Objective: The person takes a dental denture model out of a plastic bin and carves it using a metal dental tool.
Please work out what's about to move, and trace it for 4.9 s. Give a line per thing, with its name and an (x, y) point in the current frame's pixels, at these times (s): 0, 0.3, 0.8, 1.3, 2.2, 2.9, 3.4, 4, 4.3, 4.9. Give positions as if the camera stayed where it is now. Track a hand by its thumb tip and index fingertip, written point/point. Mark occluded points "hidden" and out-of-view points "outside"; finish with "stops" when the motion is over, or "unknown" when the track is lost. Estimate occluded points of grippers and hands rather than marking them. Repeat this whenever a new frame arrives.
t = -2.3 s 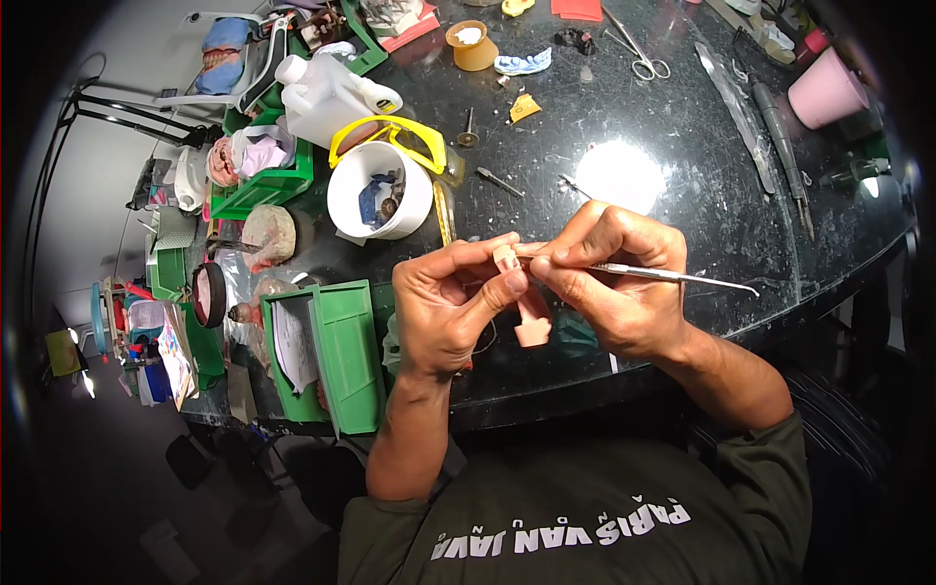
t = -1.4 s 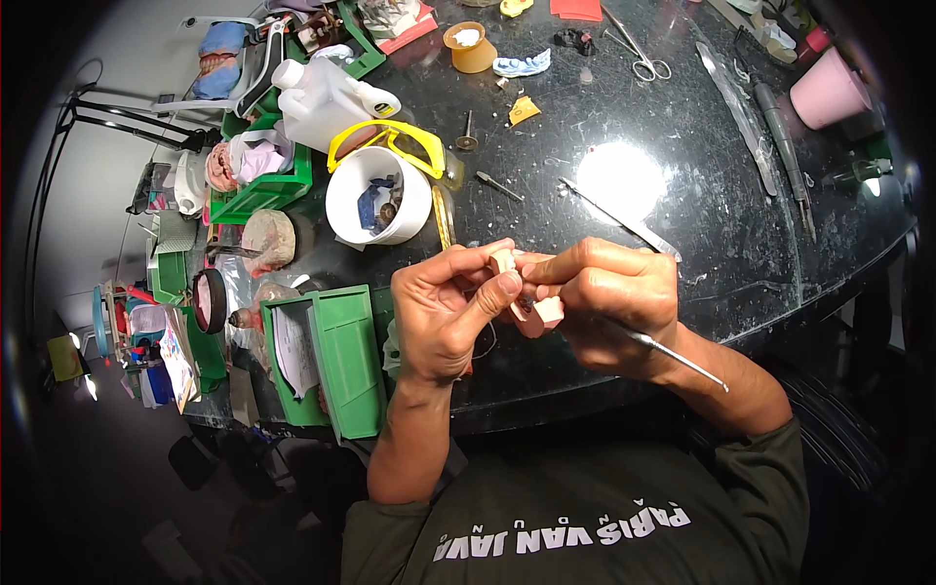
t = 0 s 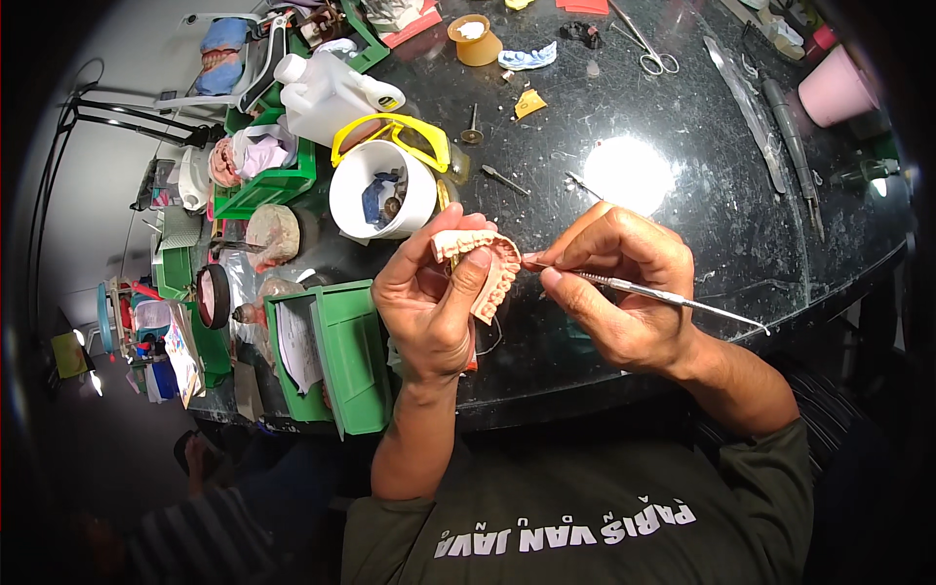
pink dental arch model: (494, 259) (496, 258) (509, 250) (508, 255) (510, 252) (508, 250) (514, 255) (517, 271) (516, 276) (489, 249)
left hand: (482, 252)/(452, 199) (486, 249)/(462, 203) (505, 251)/(493, 208) (512, 265)/(498, 218) (513, 260)/(498, 218) (508, 252)/(502, 208) (516, 252)/(511, 221) (522, 254)/(513, 227) (521, 254)/(518, 232) (477, 230)/(476, 199)
right hand: (553, 270)/(563, 262) (548, 272)/(558, 264) (558, 252)/(567, 251) (550, 262)/(565, 259) (547, 261)/(561, 254) (550, 251)/(560, 242) (548, 259)/(557, 249) (547, 269)/(569, 265) stops

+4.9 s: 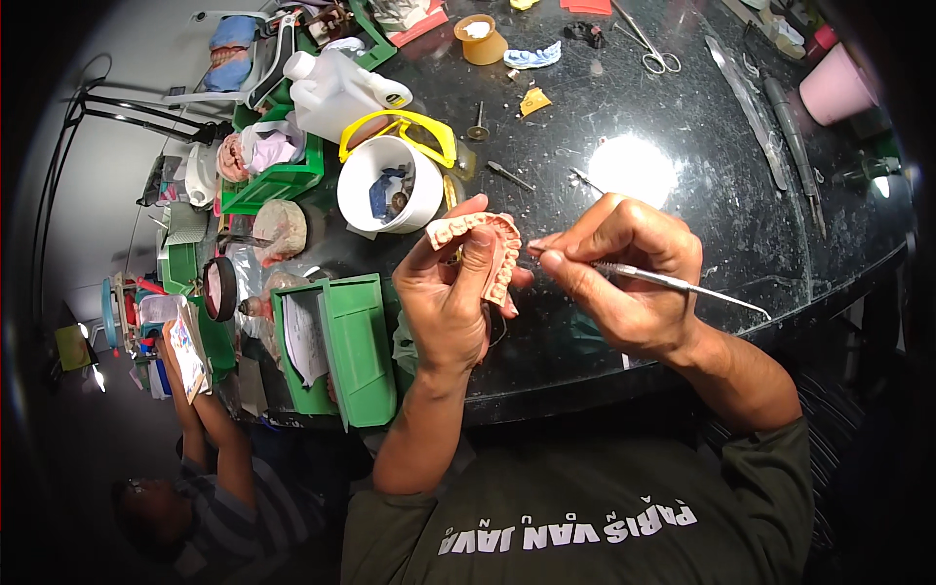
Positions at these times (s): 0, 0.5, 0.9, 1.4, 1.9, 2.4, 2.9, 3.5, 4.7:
pink dental arch model: (494, 241) (499, 242) (503, 241) (503, 247) (503, 252) (503, 250) (513, 240) stops
metal dental carving tool: (648, 276) (641, 290) (644, 295) (649, 286) (649, 287) (655, 285) (659, 265) (655, 280) (634, 298)
left hand: (483, 222)/(482, 193) (477, 213)/(496, 200) (485, 218)/(502, 199) (478, 239)/(500, 187) (484, 252)/(500, 196) (511, 267)/(473, 226) (527, 252)/(493, 220) (526, 258)/(520, 191) (525, 249)/(509, 188)
right hand: (557, 250)/(579, 252) (545, 276)/(566, 271) (547, 273)/(572, 266) (550, 267)/(578, 258) (549, 268)/(577, 259) (555, 253)/(585, 255) (563, 243)/(583, 238) (561, 247)/(577, 235) (542, 270)/(565, 263)

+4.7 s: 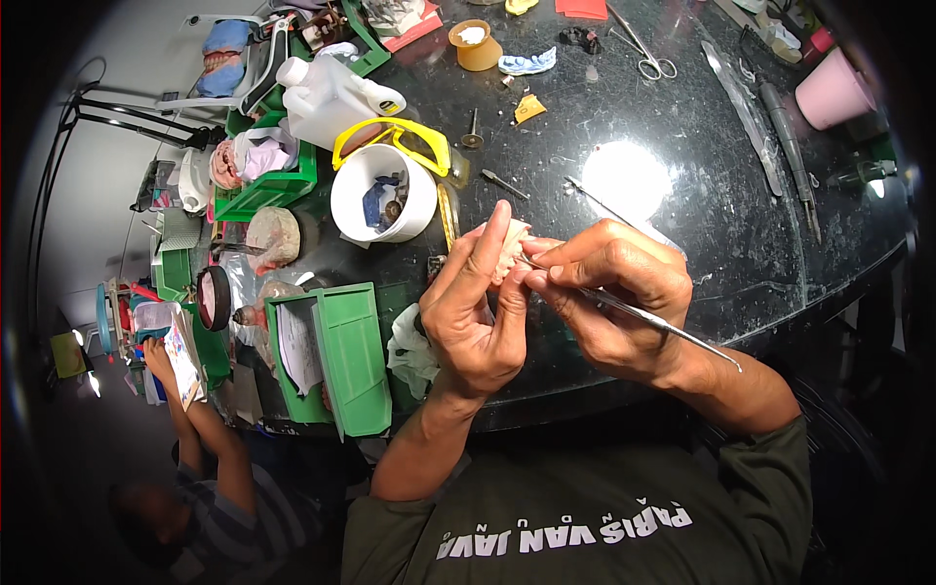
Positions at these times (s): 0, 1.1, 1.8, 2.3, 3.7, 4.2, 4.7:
pink dental arch model: (507, 250) (501, 248) (502, 261) (502, 267) stops
metal dental carving tool: (629, 309) (642, 281) (636, 292) (634, 302) stops
left hand: (520, 259)/(504, 199) (530, 267)/(480, 219) (527, 267)/(480, 236) (529, 277)/(470, 261) (535, 279)/(473, 270) (533, 283)/(472, 271) (530, 282)/(472, 277)
right hand: (537, 281)/(560, 274) (552, 261)/(574, 272) (543, 264)/(574, 274) (549, 273)/(577, 286) (551, 271)/(588, 288) stops

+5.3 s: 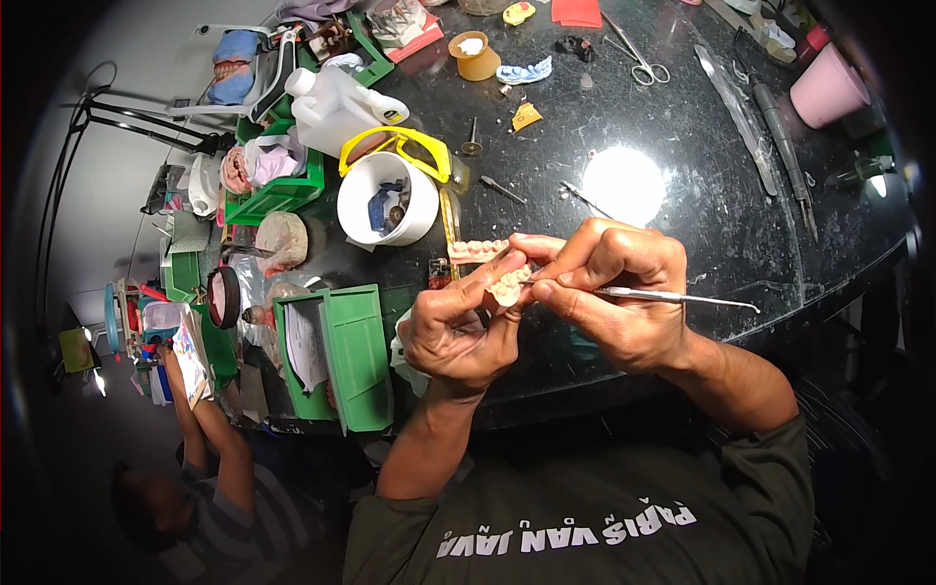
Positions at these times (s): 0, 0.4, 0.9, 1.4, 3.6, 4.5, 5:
pink dental arch model: (503, 275) (500, 273) (499, 256) (505, 244) stops
metal dental carving tool: (639, 294) (638, 298) (639, 281) (641, 290) (644, 256) (637, 280) (631, 283)
left hand: (527, 286)/(477, 278) (532, 288)/(470, 271) (525, 273)/(478, 252) (523, 263)/(493, 232) (521, 266)/(501, 236) (513, 260)/(483, 200) (513, 266)/(487, 202)
right hand: (544, 279)/(581, 291) (546, 275)/(578, 289) (546, 269)/(568, 278) (546, 263)/(565, 267) (554, 257)/(569, 263) (546, 257)/(563, 259) (544, 265)/(556, 259)

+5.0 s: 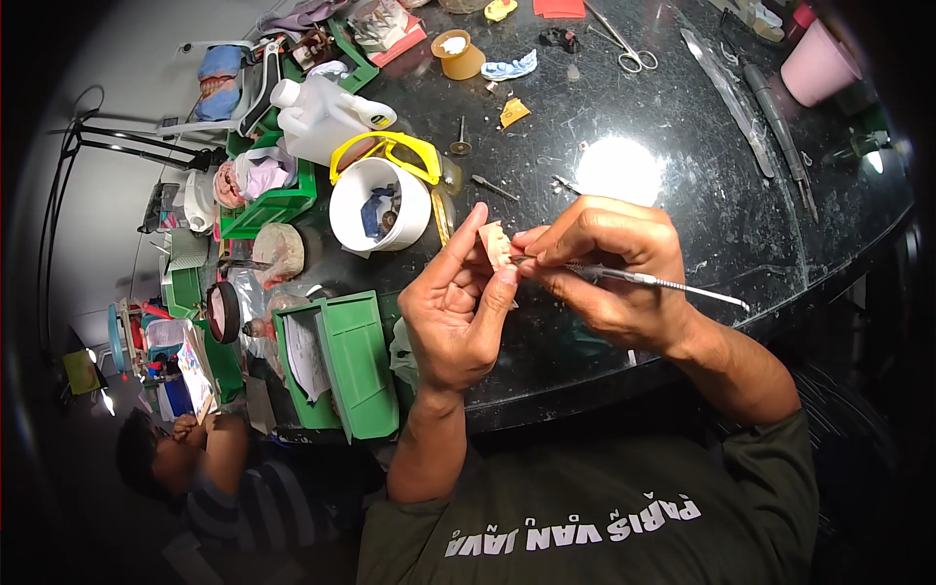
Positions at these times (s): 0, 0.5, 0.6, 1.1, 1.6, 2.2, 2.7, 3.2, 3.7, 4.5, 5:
left hand: (508, 266)/(478, 202) (510, 258)/(486, 200) (511, 258)/(483, 201) (511, 262)/(489, 205) (511, 261)/(490, 203) (512, 261)/(487, 201) (510, 259)/(504, 220) (503, 260)/(505, 233) (506, 255)/(505, 226) (515, 261)/(511, 228) (513, 254)/(507, 220)
right hand: (538, 263)/(551, 256) (538, 270)/(554, 265) (538, 270)/(558, 266) (541, 274)/(562, 273) (539, 267)/(555, 261) (537, 269)/(556, 266) (537, 256)/(553, 258) (542, 269)/(552, 268) (541, 265)/(553, 269) (543, 267)/(557, 267) (540, 256)/(558, 257)

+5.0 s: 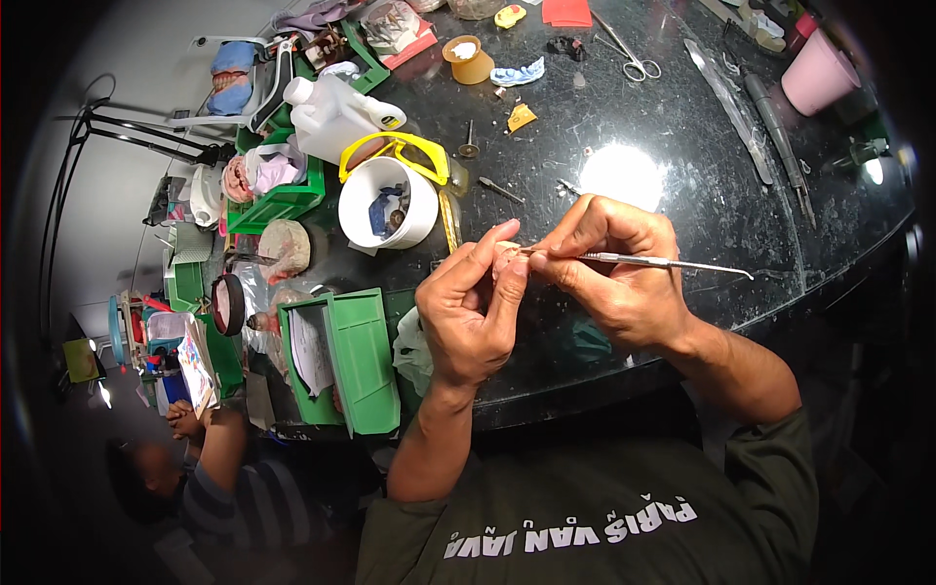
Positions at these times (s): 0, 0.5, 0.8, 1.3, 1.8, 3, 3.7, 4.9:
metal dental carving tool: (633, 260) (631, 272) (631, 278) (630, 279) (628, 286) (640, 233) (655, 253) (639, 267)
left hand: (518, 254)/(512, 222) (518, 258)/(516, 221) (513, 259)/(513, 227) (516, 260)/(522, 230) (513, 262)/(522, 232) (519, 272)/(489, 208) (487, 275)/(460, 199) (527, 270)/(460, 200)
right hand: (544, 256)/(562, 257) (544, 260)/(556, 253) (541, 265)/(558, 256) (546, 272)/(556, 263) (547, 268)/(553, 264) (552, 223)/(564, 224) (558, 227)/(577, 228) (547, 261)/(562, 257)

